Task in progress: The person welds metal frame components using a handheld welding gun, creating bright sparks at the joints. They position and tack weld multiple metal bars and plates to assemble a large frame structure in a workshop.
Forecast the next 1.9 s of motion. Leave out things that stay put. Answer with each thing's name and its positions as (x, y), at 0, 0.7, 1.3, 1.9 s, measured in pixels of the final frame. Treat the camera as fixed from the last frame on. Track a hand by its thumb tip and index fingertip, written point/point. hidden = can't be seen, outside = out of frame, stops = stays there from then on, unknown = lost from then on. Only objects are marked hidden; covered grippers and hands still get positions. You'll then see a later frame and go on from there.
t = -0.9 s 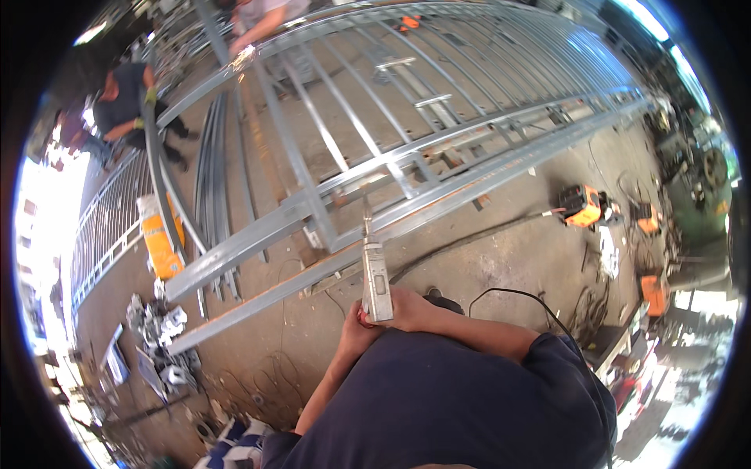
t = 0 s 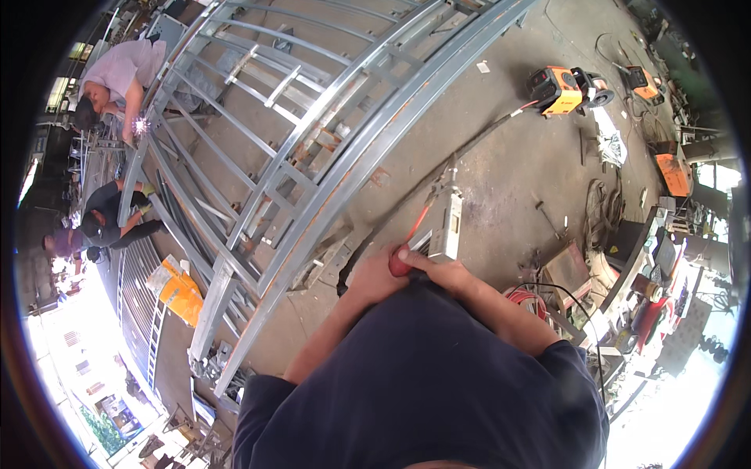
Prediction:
handheld welding gun with red grip: (434, 238) (406, 230) (280, 261) (244, 330)
left hand: (405, 274)/(399, 245) (394, 272)/(377, 247) (309, 280)/(290, 276) (223, 332)/(226, 335)
right hand: (402, 255)/(403, 250) (380, 251)/(384, 247) (364, 222)/(363, 211) (358, 174)/(364, 174)

